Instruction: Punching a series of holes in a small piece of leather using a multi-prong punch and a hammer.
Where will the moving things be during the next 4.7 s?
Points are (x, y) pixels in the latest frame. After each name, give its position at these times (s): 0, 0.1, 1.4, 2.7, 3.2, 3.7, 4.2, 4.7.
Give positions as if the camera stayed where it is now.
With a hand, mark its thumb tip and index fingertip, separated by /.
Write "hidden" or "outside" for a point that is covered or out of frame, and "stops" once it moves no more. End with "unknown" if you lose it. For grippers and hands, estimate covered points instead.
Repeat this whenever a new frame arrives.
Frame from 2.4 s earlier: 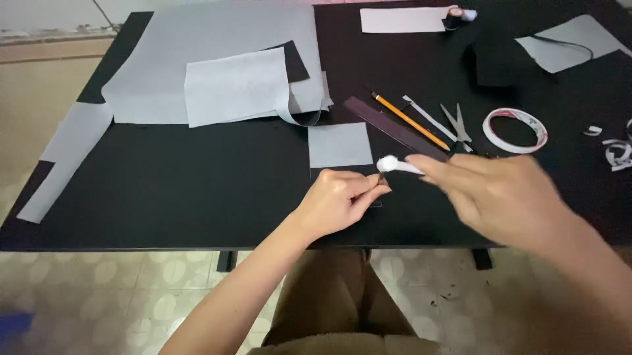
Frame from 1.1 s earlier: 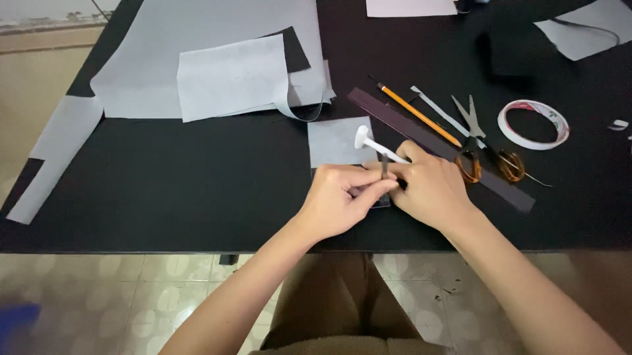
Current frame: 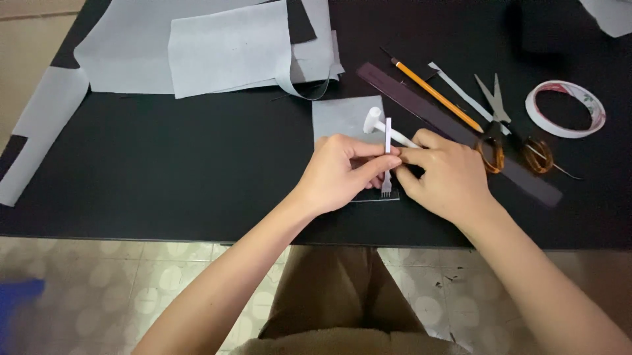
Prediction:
metal multi-prong punch: (387, 158) (388, 156) (393, 159) (390, 158) (393, 159) (392, 157) (397, 161) (397, 171)
left hand: (394, 161)/(397, 145) (394, 160)/(397, 145) (400, 164)/(401, 147) (397, 159)/(400, 147) (400, 162)/(403, 147) (397, 157)/(399, 146) (398, 168)/(405, 158) (401, 178)/(405, 164)
right hand: (399, 162)/(399, 167) (398, 160)/(399, 166) (401, 167)/(404, 167) (399, 165)/(407, 170) (401, 163)/(408, 170) (399, 159)/(405, 171) (404, 166)/(406, 166) (403, 160)/(390, 117)

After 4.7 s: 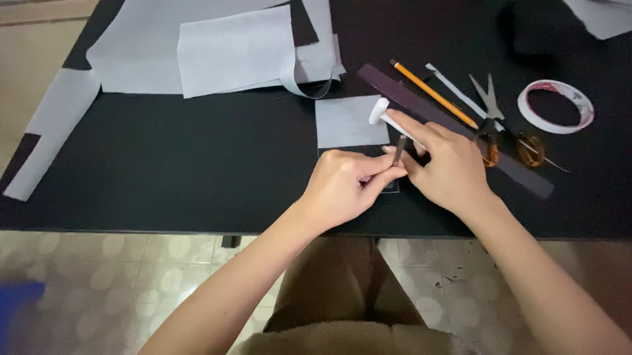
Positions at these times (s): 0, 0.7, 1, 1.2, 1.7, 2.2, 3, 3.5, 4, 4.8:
small white hammer: (394, 122) (441, 133) (448, 110) (420, 141) (431, 128) (431, 125) (388, 121) (379, 132) stops
metal multi-prong punch: (396, 163) (396, 164) (398, 163) (397, 166) (394, 164) (394, 163) (398, 165) (371, 157) (378, 150) (382, 152)
left hand: (400, 169)/(403, 156) (400, 176)/(399, 167) (401, 174)/(395, 171) (403, 180)/(402, 171) (400, 175)/(394, 172) (400, 175)/(399, 164) (400, 174)/(397, 172) (376, 153)/(382, 156) (384, 157)/(390, 154) (387, 155)/(389, 146)
right hand: (402, 155)/(389, 113) (484, 155)/(441, 126) (499, 135)/(457, 113) (467, 160)/(432, 137) (466, 152)/(438, 122) (465, 151)/(435, 116) (382, 153)/(377, 143) (379, 153)/(373, 144) (384, 158)/(384, 151) (389, 160)/(390, 154)

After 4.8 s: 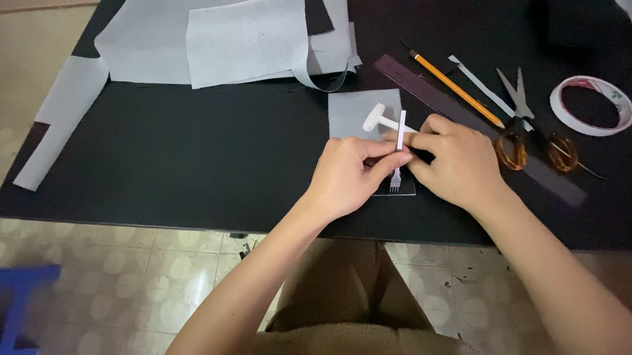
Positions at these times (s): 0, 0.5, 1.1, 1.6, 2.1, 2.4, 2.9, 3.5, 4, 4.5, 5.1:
small white hammer: (393, 125) (394, 124) (394, 123) (400, 118) (519, 97) (459, 133) (523, 72) (442, 128) (408, 129) (403, 135) (402, 135)
metal multi-prong punch: (399, 151) (398, 151) (403, 151) (410, 160) (408, 166) (405, 170) (405, 166) (403, 164) (393, 155) (372, 147) (389, 157)
left hand: (404, 154)/(406, 144) (403, 156)/(405, 145) (407, 155)/(409, 146) (412, 169)/(411, 162) (413, 180)/(409, 175) (412, 181)/(404, 179) (411, 180)/(407, 176) (409, 177)/(406, 172) (400, 164)/(401, 150) (378, 152)/(385, 154) (400, 159)/(401, 165)
right hand: (405, 158)/(407, 152) (401, 155)/(403, 150) (403, 158)/(407, 150) (409, 154)/(396, 139) (537, 130)/(522, 84) (508, 161)/(458, 123) (553, 109)/(535, 60) (478, 160)/(440, 114) (406, 163)/(400, 156) (409, 157)/(397, 159) (409, 163)/(408, 165)

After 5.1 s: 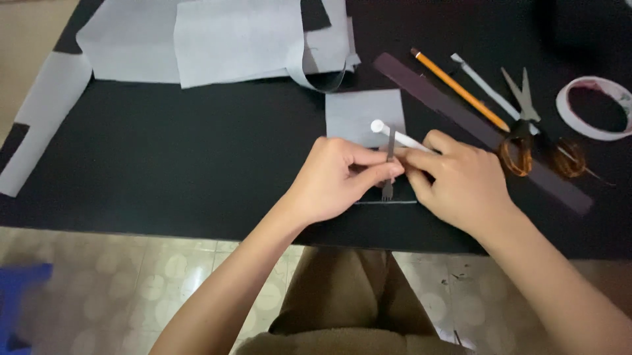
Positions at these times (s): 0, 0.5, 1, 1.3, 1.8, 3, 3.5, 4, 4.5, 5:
small white hammer: (402, 138) (402, 137) (402, 137) (402, 135) (400, 127) (489, 125) (487, 121) (388, 136) stops
metal multi-prong punch: (389, 163) (392, 158) (395, 158) (395, 161) (396, 173) (396, 175) (396, 175) (395, 171) (374, 156) (385, 163)
left hand: (401, 166)/(401, 172) (398, 164)/(402, 163) (399, 166)/(406, 157) (400, 173)/(405, 161) (400, 185)/(406, 173) (404, 189)/(398, 181) (405, 189)/(395, 187) (401, 181)/(403, 182) (382, 156)/(390, 160) (389, 170)/(390, 181)
right hand: (410, 167)/(408, 169) (411, 164)/(402, 159) (412, 162)/(407, 163) (411, 165)/(406, 164) (429, 149)/(395, 127) (576, 146)/(500, 134) (518, 144)/(496, 110) (405, 177)/(379, 149) (400, 167)/(399, 175) (402, 170)/(399, 176)

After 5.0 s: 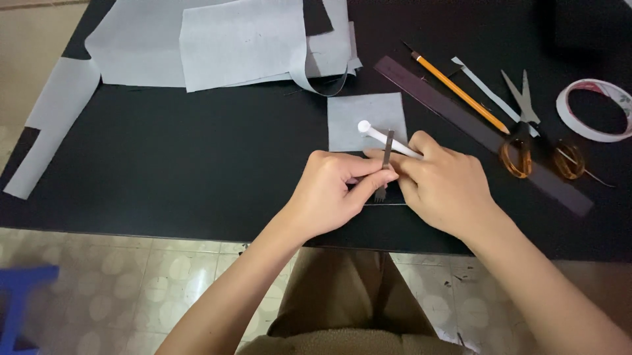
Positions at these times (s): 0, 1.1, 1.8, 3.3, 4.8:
small white hammer: (388, 141) (388, 140) (393, 131) (418, 141) (391, 133)
metal multi-prong punch: (385, 167) (386, 167) (388, 172) (389, 179) (373, 162)
left hand: (389, 173)/(390, 184) (390, 174)/(390, 184) (392, 183)/(398, 173) (397, 192)/(380, 195) (377, 167)/(386, 170)
right hand: (402, 173)/(399, 179) (399, 175)/(399, 181) (417, 156)/(393, 137) (473, 167)/(421, 129) (388, 165)/(391, 159)

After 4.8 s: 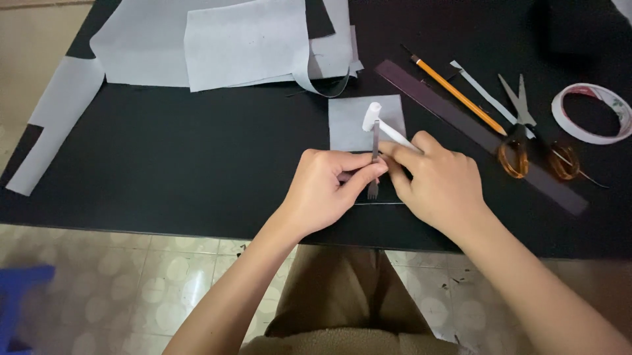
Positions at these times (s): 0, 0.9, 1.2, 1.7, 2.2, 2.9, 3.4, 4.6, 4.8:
small white hammer: (392, 133) (392, 132) (393, 132) (417, 119) (426, 135) (423, 136) (488, 74) (380, 135) (380, 135)
metal multi-prong punch: (374, 161) (376, 161) (378, 164) (381, 170) (381, 174) (383, 178) (381, 178) (366, 163) (368, 165)
left hand: (378, 166)/(387, 168) (379, 168)/(383, 161) (384, 173)/(386, 168) (385, 182)/(387, 177) (388, 189)/(384, 184) (390, 191)/(380, 194) (388, 195)/(387, 187) (374, 173)/(376, 159) (375, 176)/(377, 160)
right hand: (389, 164)/(392, 158) (393, 166)/(392, 157) (391, 164)/(395, 163) (416, 138)/(423, 105) (455, 156)/(442, 141) (456, 160)/(460, 171) (500, 105)/(487, 86) (391, 159)/(383, 160) (391, 159)/(384, 160)

